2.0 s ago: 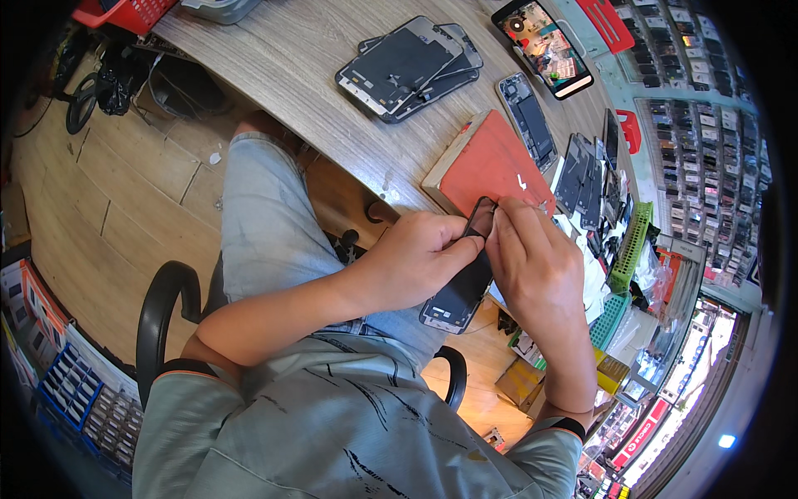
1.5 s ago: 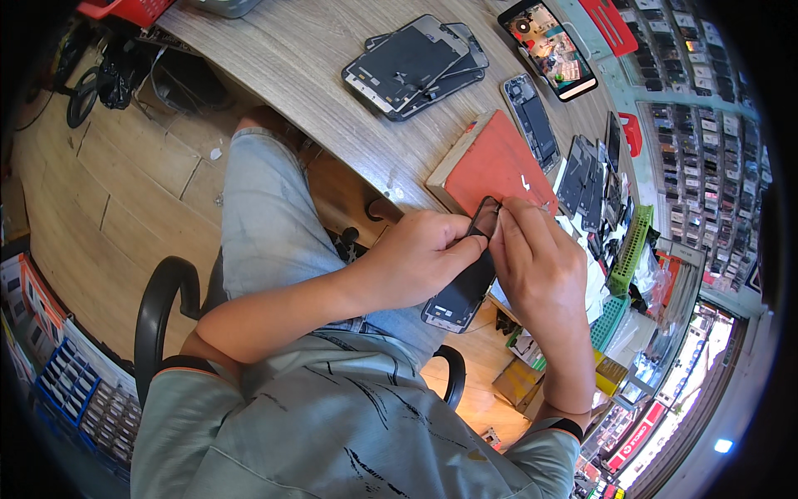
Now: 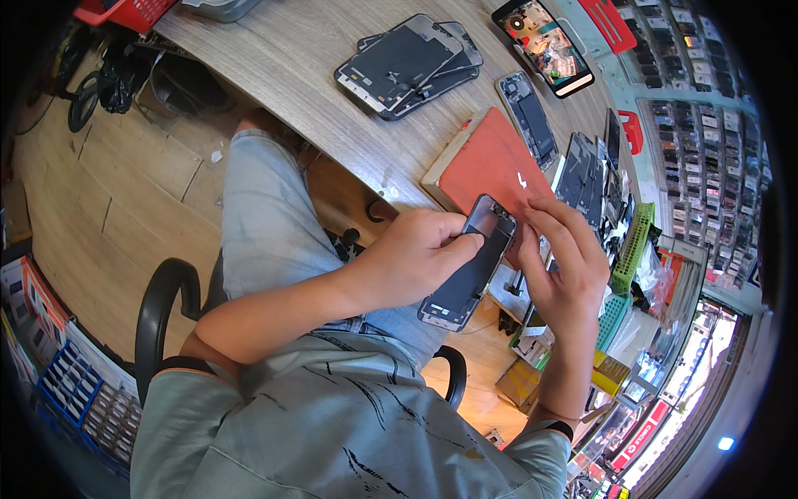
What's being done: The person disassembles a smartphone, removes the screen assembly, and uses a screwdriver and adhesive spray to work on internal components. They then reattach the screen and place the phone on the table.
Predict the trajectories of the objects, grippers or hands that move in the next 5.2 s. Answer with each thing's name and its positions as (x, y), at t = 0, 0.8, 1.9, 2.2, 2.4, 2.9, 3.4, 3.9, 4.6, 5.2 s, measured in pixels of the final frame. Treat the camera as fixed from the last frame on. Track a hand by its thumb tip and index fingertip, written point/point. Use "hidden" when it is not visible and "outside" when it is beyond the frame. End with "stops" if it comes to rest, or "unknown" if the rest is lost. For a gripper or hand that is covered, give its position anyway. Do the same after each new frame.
black phone screen assembly: (471, 263) (467, 263) (453, 260) (453, 259) (454, 259) (453, 259) (454, 260) (461, 264) stops
left hand: (473, 242)/(463, 259) (472, 242)/(461, 261) (465, 230)/(440, 253) (465, 230)/(434, 252) (465, 230)/(436, 252) (467, 229)/(431, 251) (464, 231)/(441, 254) (464, 240)/(451, 254) (463, 244)/(458, 253) (467, 246)/(460, 257)
right hand: (527, 230)/(533, 212) (510, 227)/(517, 216) (519, 230)/(521, 215) (519, 230)/(521, 215) (519, 231)/(522, 217) (517, 223)/(524, 216) (511, 224)/(514, 214) stops

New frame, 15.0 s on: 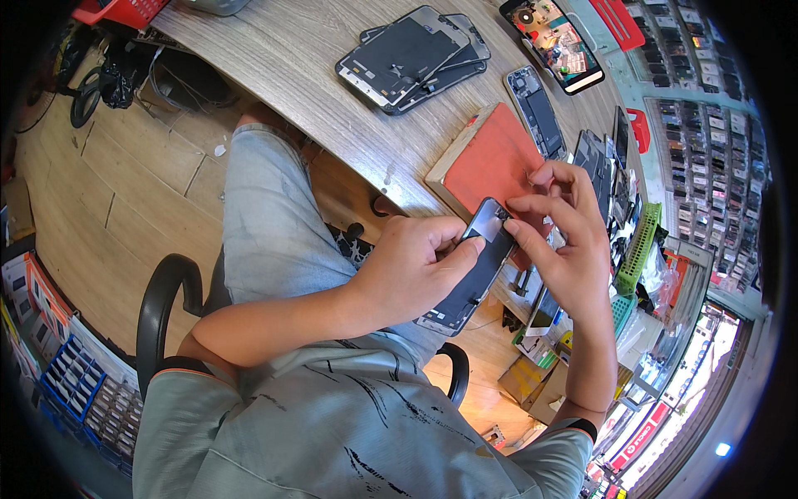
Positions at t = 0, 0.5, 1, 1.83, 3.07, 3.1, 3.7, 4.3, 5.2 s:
black phone screen assembly: (470, 267) (471, 267) (471, 266) (479, 281) (477, 303) (476, 302) (468, 290) stops
left hand: (474, 245)/(458, 262) (474, 245)/(459, 262) (472, 245)/(459, 258) (469, 290)/(465, 290) (453, 308)/(483, 285) (453, 310)/(482, 286) (454, 297)/(475, 274) stops
right hand: (517, 225)/(520, 208) (517, 230)/(523, 216) (540, 241)/(545, 229) (503, 291)/(517, 283) (495, 295)/(509, 291) (494, 297)/(509, 292) (489, 293)/(506, 284) (489, 283)/(501, 277) (491, 284)/(505, 278)

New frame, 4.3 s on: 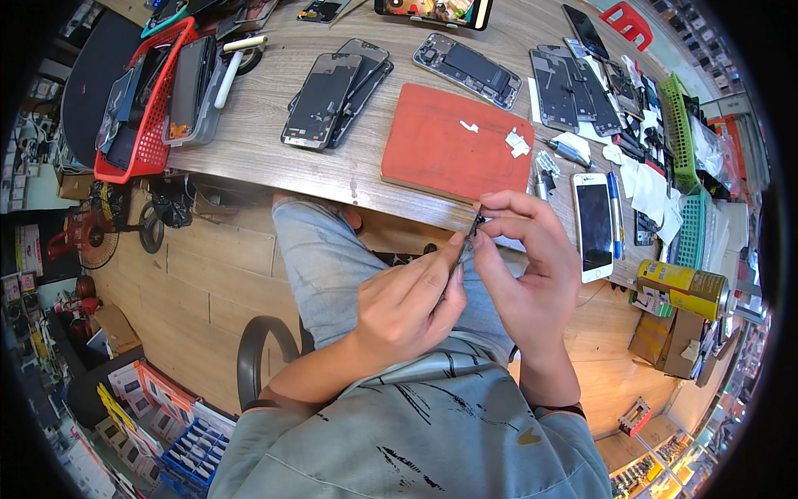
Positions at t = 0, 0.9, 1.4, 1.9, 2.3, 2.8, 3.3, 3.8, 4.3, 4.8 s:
black phone screen assembly: (463, 256) (463, 256) (461, 257) (453, 253) (446, 275) (450, 279) (457, 287) (457, 288) (462, 291) (465, 299)
left hand: (452, 269)/(457, 238) (454, 268)/(456, 237) (452, 268)/(457, 235) (447, 263)/(448, 235) (432, 258)/(442, 243) (436, 266)/(444, 248) (446, 285)/(449, 270) (450, 290)/(452, 278) (457, 298)/(460, 281) (456, 310)/(459, 292)
right hand: (481, 240)/(485, 229) (480, 239)/(488, 227) (481, 241)/(489, 229) (484, 243)/(492, 225) (506, 245)/(508, 225) (508, 248)/(513, 229) (500, 258)/(503, 237) (499, 279)/(495, 258) (511, 276)/(510, 262) (524, 297)/(514, 282)

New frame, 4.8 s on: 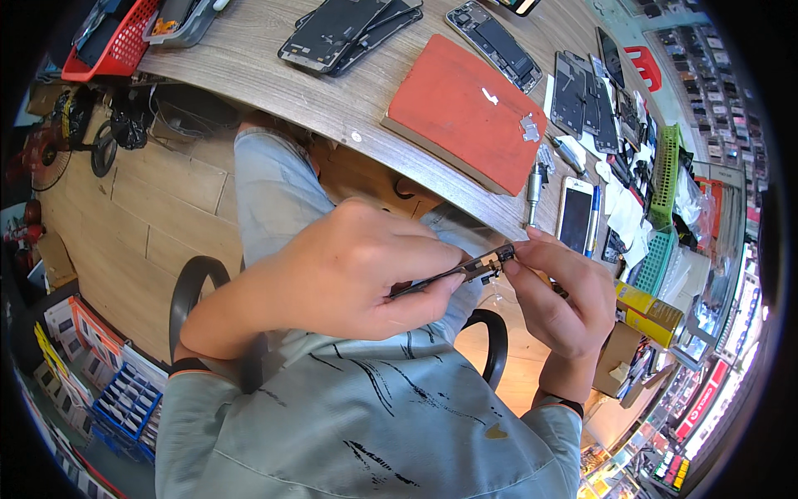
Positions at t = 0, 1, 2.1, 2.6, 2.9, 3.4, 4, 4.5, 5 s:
black phone screen assembly: (451, 272) (484, 271) (485, 253) (481, 252) (482, 253) (481, 247) (484, 248) (483, 245) (477, 242)
left hand: (440, 282)/(448, 263) (438, 293)/(432, 288) (440, 280)/(438, 266) (434, 280)/(431, 272) (434, 277)/(433, 271) (436, 274)/(446, 261) (437, 273)/(454, 256) (435, 271)/(452, 254) (434, 264)/(446, 252)
right hand: (508, 282)/(508, 264) (513, 303)/(508, 268) (510, 282)/(507, 247) (509, 256)/(508, 252) (512, 283)/(507, 249) (511, 275)/(507, 240) (516, 274)/(512, 241) (507, 247)/(517, 235) (504, 246)/(514, 235)

